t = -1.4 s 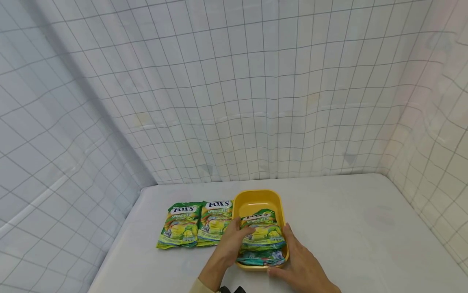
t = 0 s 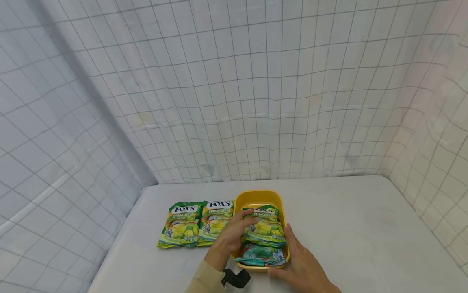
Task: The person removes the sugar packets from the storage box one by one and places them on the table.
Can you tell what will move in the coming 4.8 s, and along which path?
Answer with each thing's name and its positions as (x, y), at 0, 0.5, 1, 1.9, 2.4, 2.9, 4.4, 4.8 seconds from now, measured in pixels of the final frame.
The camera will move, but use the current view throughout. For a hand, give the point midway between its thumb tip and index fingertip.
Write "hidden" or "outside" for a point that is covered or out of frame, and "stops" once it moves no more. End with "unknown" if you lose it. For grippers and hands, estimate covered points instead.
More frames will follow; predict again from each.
green Fox's Spring Tea candy packet: (264, 226) (264, 225) (264, 224) (253, 221) (239, 222) (224, 226) (204, 252) (210, 259)
left hand: (249, 214) (253, 214) (253, 217) (240, 216) (226, 219) (210, 220) (191, 247) (197, 250)

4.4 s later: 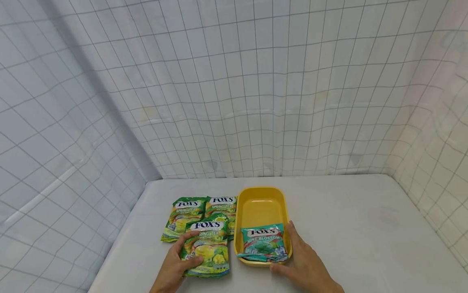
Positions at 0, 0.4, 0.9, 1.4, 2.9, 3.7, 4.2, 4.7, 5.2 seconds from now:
green Fox's Spring Tea candy packet: (207, 247) (212, 254) (215, 256) stops
left hand: (195, 241) (200, 245) (204, 249) (197, 245) (210, 225) (227, 218) (237, 222) (245, 224) (250, 225)

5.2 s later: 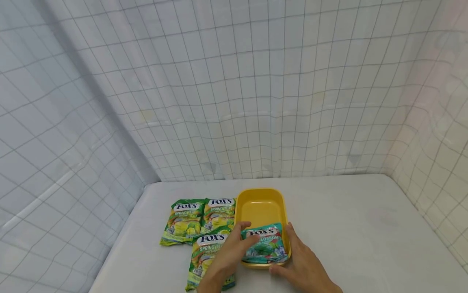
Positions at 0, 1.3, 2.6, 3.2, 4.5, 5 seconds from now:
teal Fox's Mint Blossom candy packet: (263, 244) (265, 242) (265, 234) (265, 232) (254, 222) (244, 223)
left hand: (248, 227) (249, 226) (250, 221) (256, 225) (241, 218) (230, 219)

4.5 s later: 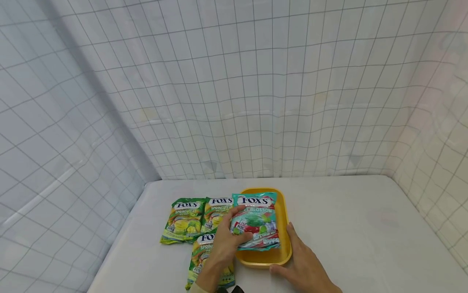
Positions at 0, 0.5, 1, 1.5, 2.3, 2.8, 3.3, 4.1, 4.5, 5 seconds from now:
teal Fox's Mint Blossom candy packet: (255, 221) (245, 222) (230, 224) (216, 225) (192, 231) (176, 240) (165, 247) (165, 262) (169, 264) (176, 261)
left hand: (242, 218) (231, 219) (217, 221) (203, 223) (178, 229) (163, 237) (150, 244) (150, 257) (155, 262) (163, 257)

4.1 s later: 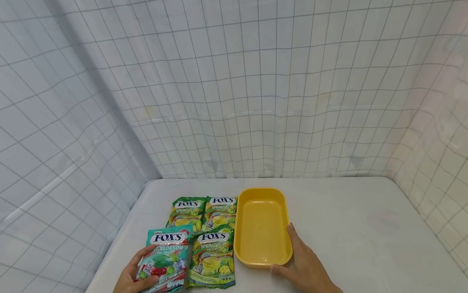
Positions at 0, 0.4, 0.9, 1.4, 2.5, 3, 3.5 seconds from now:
teal Fox's Mint Blossom candy packet: (165, 260) (170, 263) (177, 260) stops
left hand: (150, 256) (156, 260) (163, 255) (168, 256) (157, 250) (159, 242) (167, 240)

